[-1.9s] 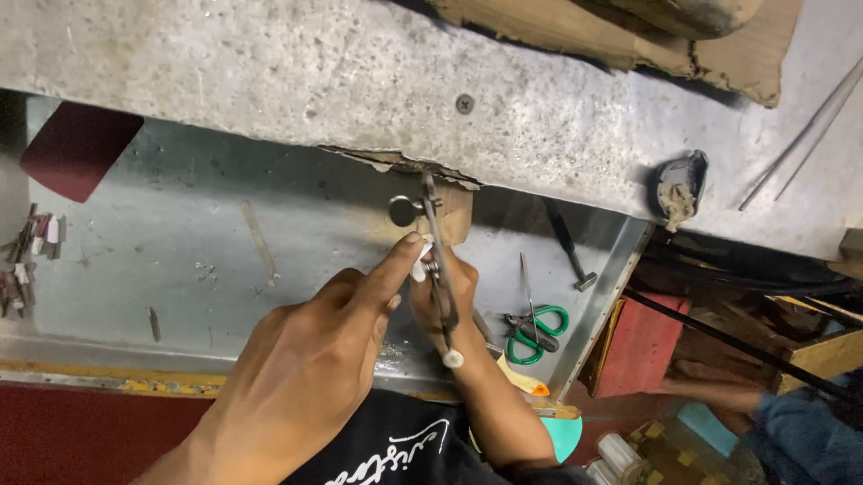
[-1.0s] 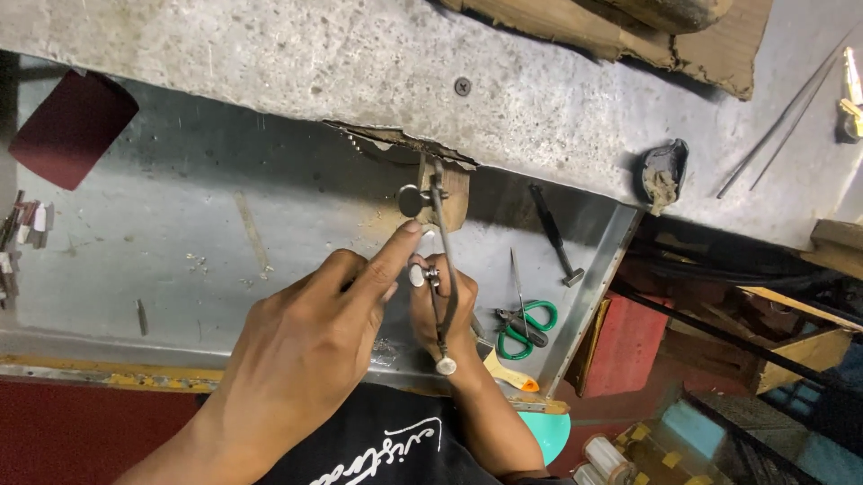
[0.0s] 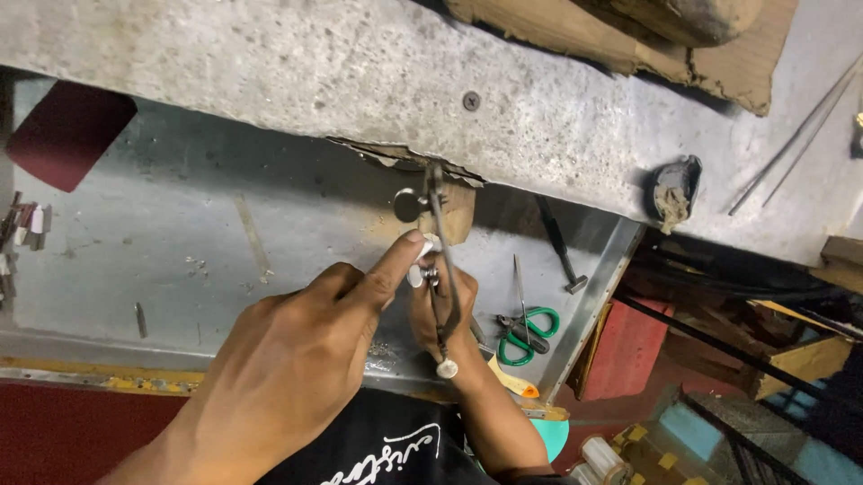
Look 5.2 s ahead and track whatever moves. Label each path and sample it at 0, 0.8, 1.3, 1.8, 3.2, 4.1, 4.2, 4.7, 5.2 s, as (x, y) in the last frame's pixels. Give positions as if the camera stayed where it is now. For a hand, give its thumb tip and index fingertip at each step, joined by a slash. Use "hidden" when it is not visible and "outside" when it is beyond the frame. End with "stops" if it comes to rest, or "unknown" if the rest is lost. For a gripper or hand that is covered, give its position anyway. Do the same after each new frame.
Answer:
jeweler's saw: (446, 267) (452, 274) (462, 282) (468, 273) (468, 263) (501, 240) (479, 241) (473, 236) (476, 230)
left hand: (357, 320)/(413, 234) (353, 315)/(411, 231) (339, 322)/(409, 237) (338, 311)/(413, 232) (362, 301)/(414, 231) (356, 302)/(406, 240) stops
right hand: (432, 267)/(421, 267) (427, 263)/(425, 273) (431, 249)/(427, 260) (422, 245)/(414, 241) (423, 269)/(425, 282) (412, 257)/(404, 255) (415, 271)/(400, 260) (425, 266)/(426, 277) (411, 253)/(400, 255)

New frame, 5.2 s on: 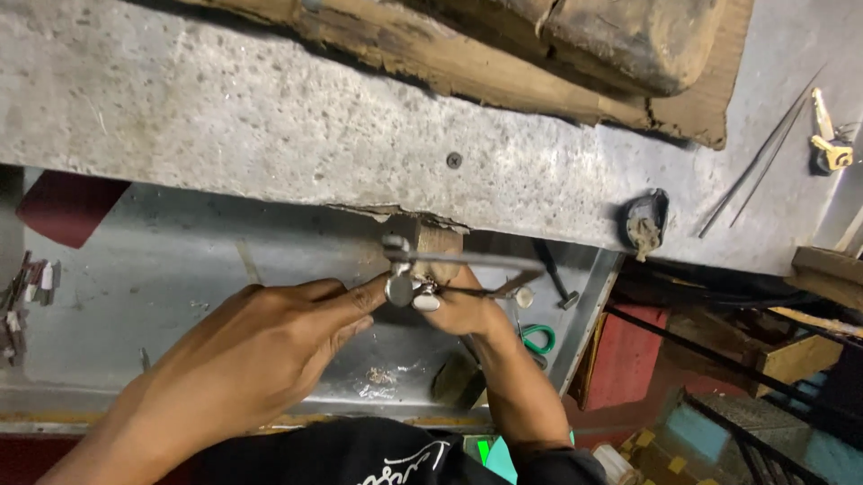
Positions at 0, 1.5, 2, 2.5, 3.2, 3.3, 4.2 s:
jeweler's saw: (465, 263) (450, 281) (443, 273) (455, 273) (440, 272) (447, 279) (430, 266)
left hand: (354, 344)/(396, 287) (358, 338)/(392, 304) (358, 336)/(405, 286) (362, 344)/(410, 288) (365, 342)/(413, 285) (363, 341)/(411, 290) (357, 340)/(413, 281)
right hand: (405, 289)/(396, 291) (410, 286)/(411, 268) (409, 284)/(404, 289) (408, 297)/(426, 319) (437, 263)/(413, 274) (411, 288)/(427, 312) (415, 280)/(428, 302)

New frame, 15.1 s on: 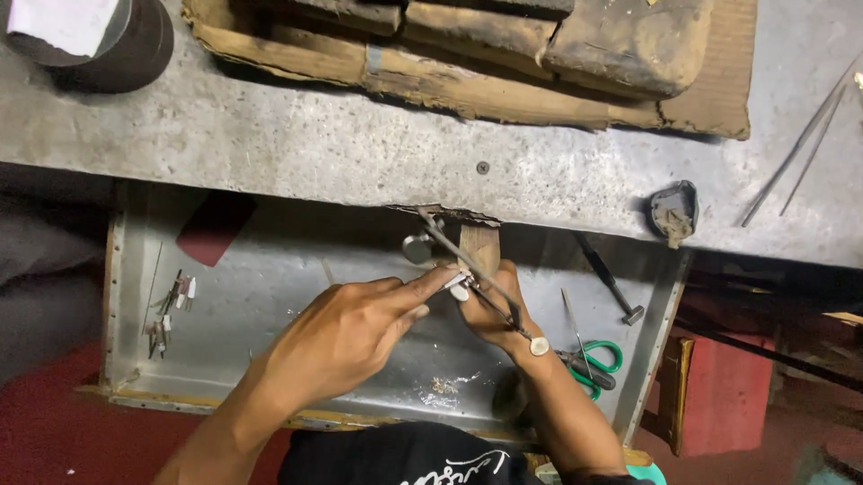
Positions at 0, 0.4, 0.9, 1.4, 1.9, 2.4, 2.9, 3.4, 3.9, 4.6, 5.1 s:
jeweler's saw: (479, 272) (479, 282) (491, 295) (472, 289) (478, 298) (470, 293) (460, 293) (478, 298) (449, 297) (496, 262) (495, 260)
red-handled pliers gripping a small metal piece: (449, 283) (450, 283) (451, 283) (448, 285) (450, 287) (448, 290) (453, 287) (452, 284) (455, 286) (444, 304) (442, 299)
left hand: (417, 319)/(458, 268) (417, 317)/(459, 267) (418, 321)/(455, 270) (411, 323)/(457, 269) (418, 323)/(456, 268) (418, 323)/(457, 268) (422, 327)/(453, 267) (423, 330)/(456, 270) (421, 328)/(457, 268) (406, 341)/(450, 288) (411, 332)/(448, 280)
right hand: (464, 281)/(481, 300) (463, 282)/(447, 276) (467, 292)/(471, 307) (463, 283)/(472, 293) (465, 291)/(479, 314) (468, 293)/(480, 309) (460, 284)/(478, 310) (470, 297)/(475, 312) (465, 285)/(473, 298) (449, 274)/(439, 267) (461, 275)/(483, 284)

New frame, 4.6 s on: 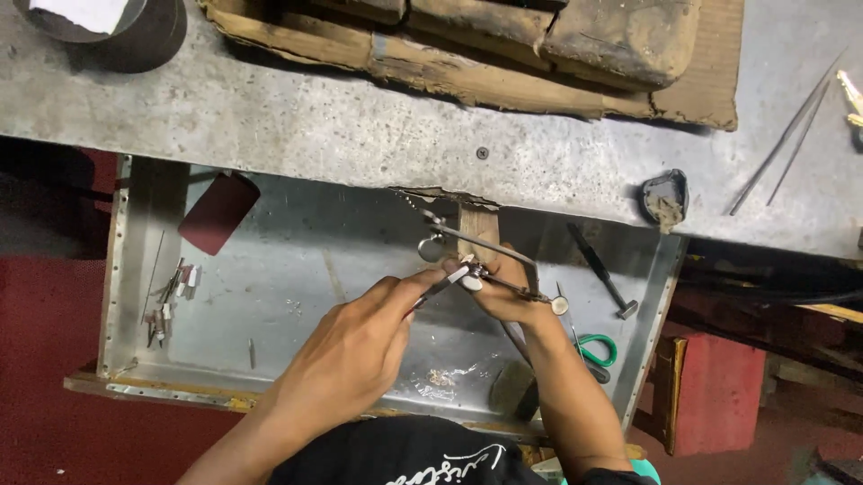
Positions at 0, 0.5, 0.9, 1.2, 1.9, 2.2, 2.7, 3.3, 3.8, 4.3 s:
jeweler's saw: (492, 249) (491, 248) (504, 249) (492, 264) (474, 274) (472, 277) (466, 287) (433, 285) (446, 284) (423, 277)
red-handled pliers gripping a small metal piece: (442, 283) (440, 278) (451, 269) stops
left hand: (405, 319)/(448, 267) (409, 311)/(446, 261) (422, 311)/(448, 252) (421, 307)/(452, 250) (414, 309)/(454, 253) (414, 308)/(451, 253) (415, 308)/(448, 254) (412, 311)/(456, 253) stops
right hand: (446, 260)/(436, 254) (459, 264)/(479, 273) (460, 262)/(464, 260) (464, 265)/(455, 262) (473, 278)/(479, 293) (463, 268)/(454, 262) (466, 273)/(476, 293) (460, 277)/(468, 290) (470, 285)/(469, 294) (463, 276)/(467, 291)

